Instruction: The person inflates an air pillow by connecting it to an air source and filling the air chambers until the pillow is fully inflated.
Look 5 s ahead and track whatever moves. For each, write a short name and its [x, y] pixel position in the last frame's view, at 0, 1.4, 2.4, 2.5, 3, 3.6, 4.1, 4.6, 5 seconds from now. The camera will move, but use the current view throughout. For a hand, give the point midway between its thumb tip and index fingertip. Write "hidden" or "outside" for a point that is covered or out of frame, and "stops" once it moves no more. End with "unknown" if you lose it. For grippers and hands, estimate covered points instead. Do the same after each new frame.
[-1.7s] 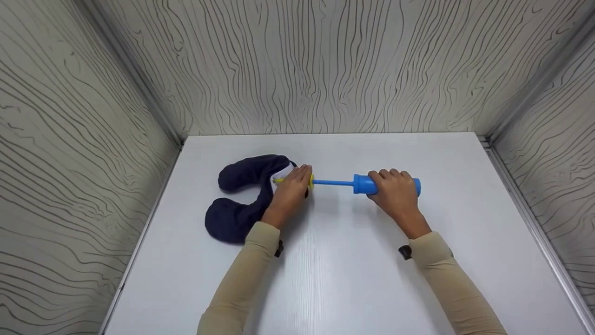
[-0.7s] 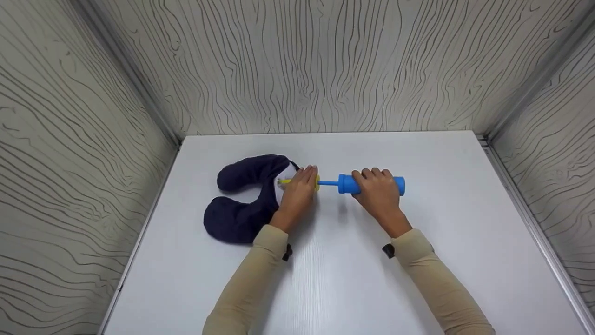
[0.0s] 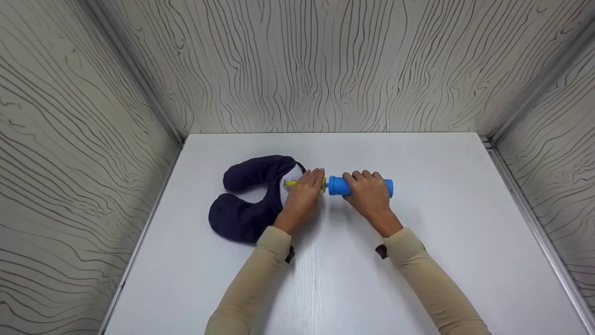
blue hand pump with yellow nozzle: [337, 186] [360, 186] [334, 188] [335, 187] [358, 187] [365, 186] [348, 186] [336, 187] [343, 186]
right hand: [351, 192] [376, 192] [347, 195] [349, 194] [373, 195] [381, 193] [362, 193] [351, 194] [358, 193]

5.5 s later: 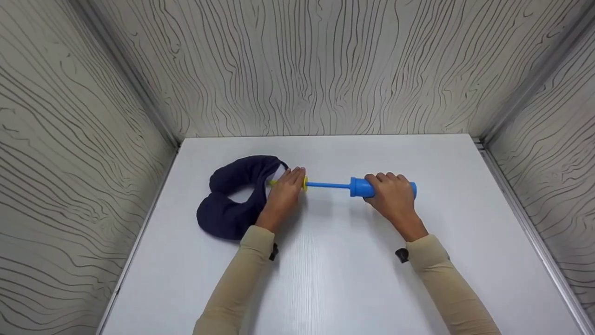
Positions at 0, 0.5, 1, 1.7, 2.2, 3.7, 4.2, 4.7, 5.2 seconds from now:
blue hand pump with yellow nozzle: [357, 187] [360, 187] [343, 190] [327, 188] [343, 186] [331, 189] [334, 187] [353, 186] [359, 186]
left hand: [307, 186] [304, 186] [313, 189] [317, 189] [306, 187] [320, 192] [317, 187] [307, 186] [309, 189]
right hand: [372, 194] [374, 194] [356, 196] [340, 196] [358, 193] [344, 195] [348, 194] [367, 192] [373, 191]

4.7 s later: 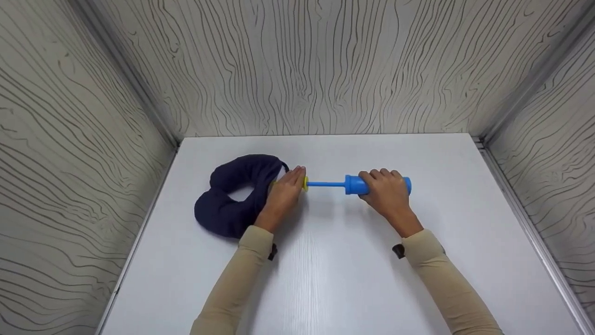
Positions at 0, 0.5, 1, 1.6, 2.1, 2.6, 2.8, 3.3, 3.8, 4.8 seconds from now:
navy inflatable neck pillow: [258, 195] [260, 196] [265, 196] [270, 197] [264, 193] [257, 193] [258, 195] [261, 195] [267, 195] [260, 191]
blue hand pump with yellow nozzle: [352, 185] [359, 186] [339, 186] [330, 186] [348, 183] [364, 183] [363, 186] [341, 186] [326, 187] [358, 186]
left hand: [307, 186] [309, 188] [317, 188] [321, 187] [313, 184] [306, 185] [306, 187] [311, 186] [317, 187] [308, 184]
right hand: [367, 192] [373, 191] [353, 193] [343, 192] [362, 190] [380, 190] [377, 192] [355, 194] [339, 193] [373, 193]

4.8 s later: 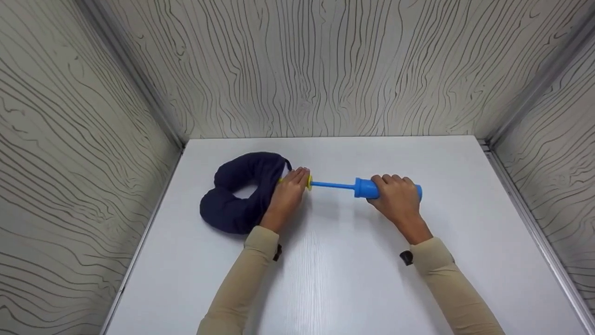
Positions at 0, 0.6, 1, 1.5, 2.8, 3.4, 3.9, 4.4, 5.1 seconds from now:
blue hand pump with yellow nozzle: [362, 188] [362, 191] [346, 190] [329, 190] [364, 188] [339, 188] [322, 188] [333, 184] [360, 183]
right hand: [377, 196] [376, 197] [360, 197] [344, 197] [380, 195] [353, 196] [337, 194] [348, 190] [375, 189]

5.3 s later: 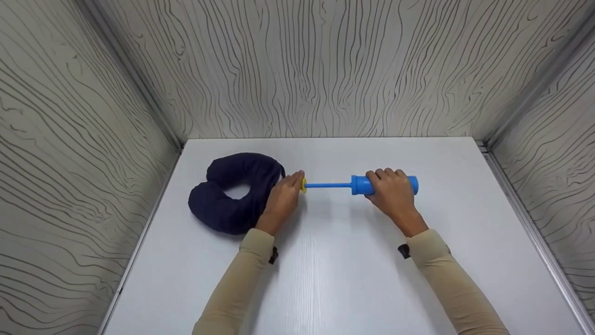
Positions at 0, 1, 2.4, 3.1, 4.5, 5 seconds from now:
navy inflatable neck pillow: [258, 194] [273, 197] [260, 194] [271, 195] [258, 195] [261, 195]
blue hand pump with yellow nozzle: [358, 185] [330, 189] [361, 188] [339, 186] [363, 187] [353, 189]
left hand: [305, 188] [322, 191] [306, 189] [319, 187] [306, 188] [309, 188]
right hand: [373, 191] [345, 196] [374, 194] [353, 192] [377, 195] [368, 197]

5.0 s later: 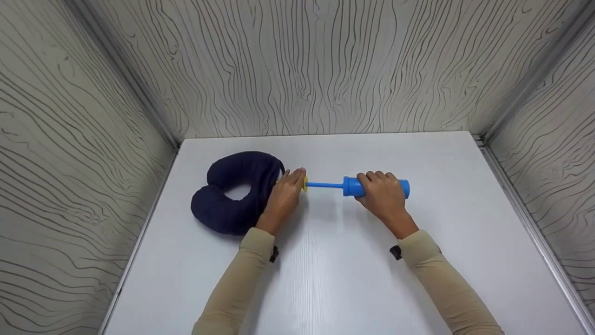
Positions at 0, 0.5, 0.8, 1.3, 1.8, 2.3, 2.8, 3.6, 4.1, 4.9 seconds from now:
navy inflatable neck pillow: [258, 194] [266, 194] [271, 194] [268, 194] [258, 194] [256, 194] [264, 195] [273, 197] stops
blue hand pump with yellow nozzle: [351, 186] [334, 183] [326, 183] [335, 185] [353, 187] [358, 188] [344, 186] [331, 187] [332, 189] [336, 193]
left hand: [306, 186] [314, 183] [319, 184] [317, 187] [306, 188] [304, 190] [312, 188] [323, 188] [325, 190] [325, 193]
right hand: [365, 193] [348, 189] [340, 189] [349, 192] [367, 194] [370, 194] [357, 192] [343, 192] [340, 197] [331, 198]

